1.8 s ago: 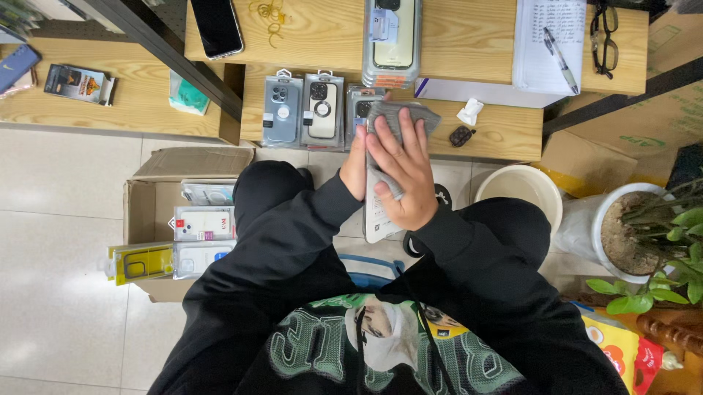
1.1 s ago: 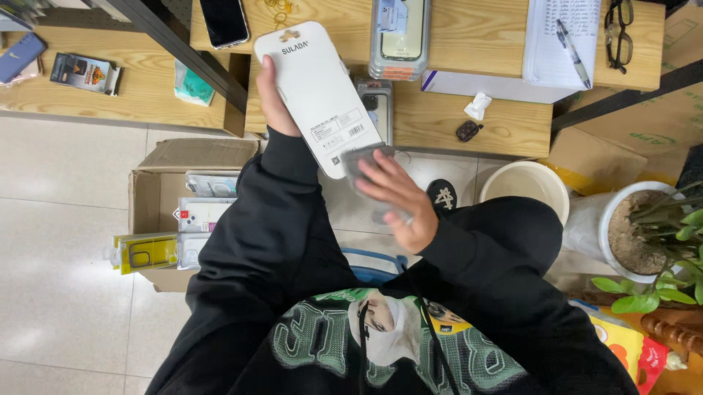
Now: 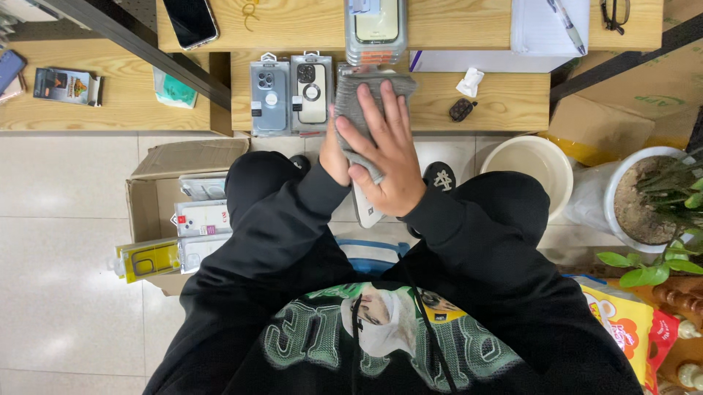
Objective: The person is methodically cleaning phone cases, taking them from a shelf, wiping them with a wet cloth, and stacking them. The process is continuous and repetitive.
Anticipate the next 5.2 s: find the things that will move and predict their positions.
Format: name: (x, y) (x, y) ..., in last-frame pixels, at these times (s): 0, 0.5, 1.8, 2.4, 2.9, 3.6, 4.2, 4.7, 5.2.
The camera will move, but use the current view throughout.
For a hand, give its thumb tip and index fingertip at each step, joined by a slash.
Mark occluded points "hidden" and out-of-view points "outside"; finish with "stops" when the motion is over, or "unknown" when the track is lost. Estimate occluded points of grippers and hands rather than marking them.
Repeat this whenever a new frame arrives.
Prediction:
gray cleaning cloth: (368, 114) (341, 166) (359, 133) (378, 113) (346, 165) (399, 180) (401, 156) (380, 90) (372, 126)
Sulada phone case package: (368, 151) (311, 98) (336, 121) (371, 161) (326, 107) (305, 105) (363, 68) outside outside
left hand: (348, 115)/(344, 86) (258, 66)/(294, 49) (287, 91)/(327, 78) (350, 138)/(365, 111) (275, 71)/(318, 58) (246, 80)/(295, 47) (338, 90)/(317, 62) (363, 120)/(353, 98) (362, 116)/(332, 88)
right hand: (350, 174)/(337, 125) (339, 221)/(314, 186) (346, 187)/(345, 139) (360, 184)/(358, 122) (340, 227)/(316, 191) (391, 164)/(386, 154) (404, 114)/(401, 108) (387, 39)/(391, 59) (387, 79)/(367, 91)

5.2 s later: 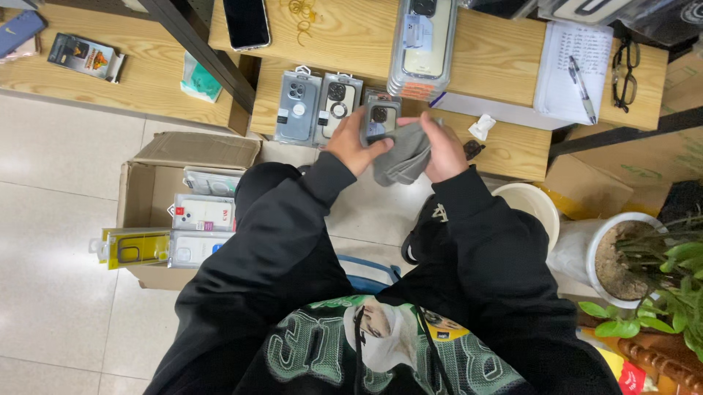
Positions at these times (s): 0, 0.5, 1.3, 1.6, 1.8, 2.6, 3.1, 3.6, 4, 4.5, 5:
gray cleaning cloth: (402, 156) (453, 143) (518, 131) (534, 112) (531, 97) (450, 54) (424, 89) (377, 150) (456, 121) (424, 125) (409, 170)
Sulada phone case package: (380, 125) (380, 125) (413, 140) (465, 138) (461, 121) (414, 110) (414, 142) (375, 69) (434, 123) (423, 124) (375, 83)
left hand: (394, 145)/(367, 113) (420, 97)/(400, 119) (416, 172)/(410, 155) (436, 179)/(448, 149) (425, 175)/(435, 125) (412, 149)/(411, 82) (396, 141)/(416, 104) (333, 70)/(381, 54) (413, 140)/(427, 94) (391, 120)/(411, 99) (327, 69)/(385, 59)
right hand: (425, 117)/(402, 123) (503, 131)/(490, 150) (570, 112)/(556, 134) (573, 102)/(560, 143) (548, 113)/(524, 136) (418, 138)/(428, 98) (417, 161)/(431, 107) (380, 204)/(365, 170) (476, 158)/(464, 94) (396, 172)/(399, 128) (426, 168)/(411, 140)

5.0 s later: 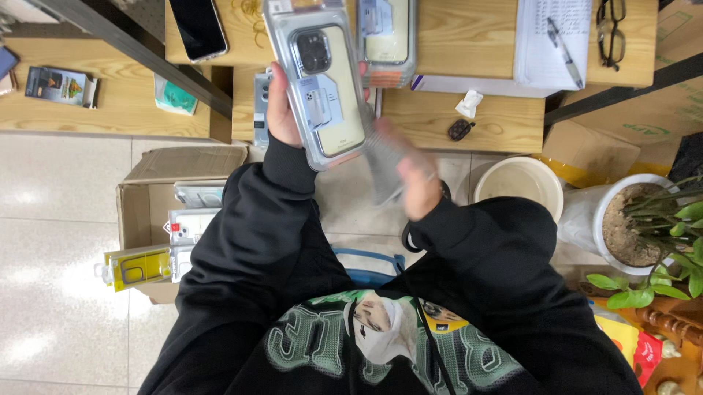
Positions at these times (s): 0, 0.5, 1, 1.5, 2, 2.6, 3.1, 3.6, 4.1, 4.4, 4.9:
gray cleaning cloth: (384, 167) (437, 123) (455, 124) (457, 120) (453, 123) (452, 129) (457, 122) (443, 133) (422, 112) (384, 142) (356, 178)
Sulada phone case package: (321, 82) (399, 162) (408, 159) (397, 153) (401, 159) (396, 159) (406, 160) (402, 162) (391, 154) (371, 128) (334, 112)
left hand: (274, 72)/(339, 52) (401, 169)/(424, 126) (404, 179)/(427, 126) (379, 163)/(409, 127) (396, 171)/(418, 131) (406, 151)/(418, 119) (403, 175)/(423, 129) (413, 164)/(425, 122) (380, 138)/(406, 101) (370, 127)/(373, 89) (323, 87)/(322, 66)
right hand: (401, 163)/(383, 134) (456, 163)/(426, 134) (451, 149)/(440, 133) (470, 110)/(459, 111) (453, 132)/(439, 124) (459, 130)/(441, 122) (457, 124)/(444, 124) (434, 146)/(425, 140) (422, 149)/(413, 128) (379, 178)/(368, 162) (352, 204)/(347, 198)

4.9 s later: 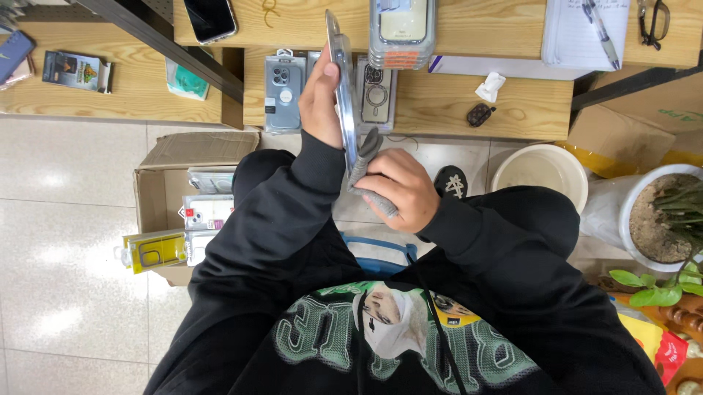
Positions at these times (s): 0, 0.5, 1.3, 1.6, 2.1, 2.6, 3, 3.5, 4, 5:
gray cleaning cloth: (367, 167) (442, 104) (367, 149) (364, 141) (352, 162) (410, 151) (415, 132) (438, 122) (471, 90) (460, 107)
Sulada phone case package: (345, 97) (385, 118) (327, 76) (321, 88) (346, 102) (311, 81) (330, 70) (377, 99) (406, 131) (395, 132)
left hand: (334, 69)/(333, 46) (396, 109)/(376, 69) (300, 48)/(307, 41) (281, 55)/(334, 60) (302, 70)/(370, 81) (256, 62)/(332, 43) (275, 60)/(311, 33) (332, 87)/(382, 75) (366, 113)/(399, 110) (356, 113)/(398, 97)
right hand: (363, 194)/(358, 187) (465, 119)/(450, 71) (389, 189)/(362, 154) (375, 194)/(353, 162) (367, 215)/(341, 182) (454, 123)/(416, 116) (449, 160)/(428, 123) (447, 146)/(436, 97) (484, 124)/(477, 63) (483, 119)/(460, 69)

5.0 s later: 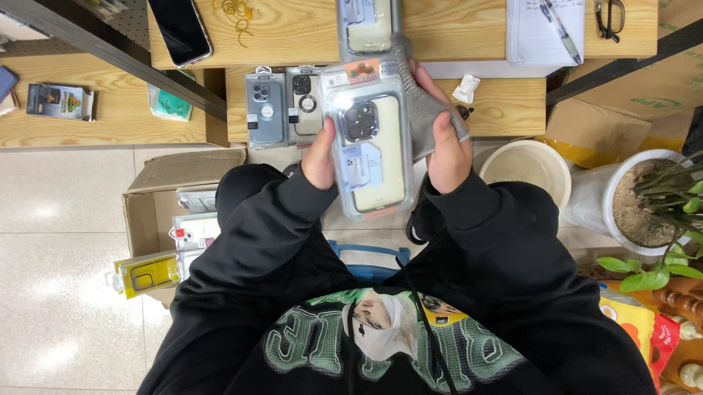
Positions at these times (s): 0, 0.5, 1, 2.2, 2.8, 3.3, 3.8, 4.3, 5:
gray cleaning cloth: (424, 110) (384, 139) (378, 137) (380, 104) (333, 165) (411, 134) (408, 142) (451, 100) (418, 120)
Sulada phone case package: (369, 138) (305, 94) (279, 94) (366, 144) (289, 86) (370, 109) (377, 111) (375, 127) (380, 154)
left hand: (330, 123)/(370, 105) (247, 92)/(290, 59) (243, 128)/(276, 49) (341, 118)/(384, 109) (230, 83)/(294, 41) (384, 167)/(369, 88) (391, 170)/(376, 99) (371, 150)/(381, 101) (392, 170)/(398, 119)
right hand: (444, 120)/(422, 74) (398, 149)/(373, 117) (406, 130)/(379, 124) (363, 193)/(357, 130) (334, 226)/(309, 192) (425, 137)/(420, 115) (421, 151)/(402, 134) (481, 124)/(430, 49) (452, 123)/(407, 100)

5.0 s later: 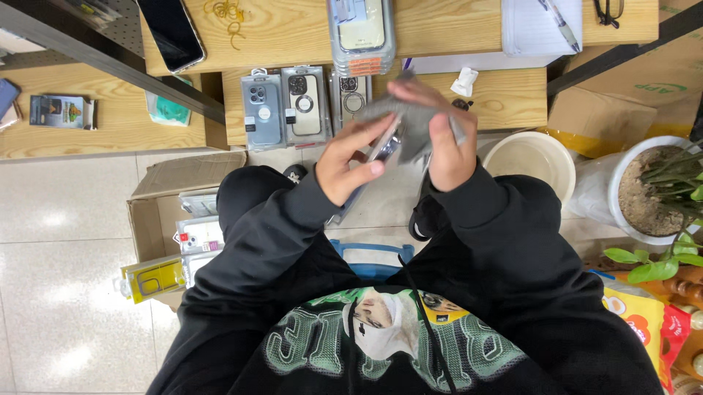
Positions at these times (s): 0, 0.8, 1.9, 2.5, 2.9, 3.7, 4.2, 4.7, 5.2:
gray cleaning cloth: (409, 118) (399, 135) (411, 126) (380, 147) (378, 157) (389, 144) (379, 150) (384, 150) (396, 138)
Sulada phone case package: (373, 154) (337, 118) (352, 125) (273, 89) (271, 119) (317, 79) (281, 62) (296, 73) (299, 82)
left hand: (387, 170)/(391, 118) (286, 92)/(326, 83) (298, 99)/(331, 91) (211, 128)/(235, 74) (327, 177)/(276, 71) (361, 123)/(323, 48) (327, 80)/(240, 51) (346, 82)/(264, 63) (289, 77)/(292, 59)
right hand: (443, 121)/(397, 98) (398, 133)/(380, 114) (412, 132)/(396, 118) (402, 137)/(382, 124) (397, 135)/(373, 120) (419, 114)/(387, 102) (413, 131)/(383, 122) (409, 127)/(388, 119) (418, 126)/(404, 117)

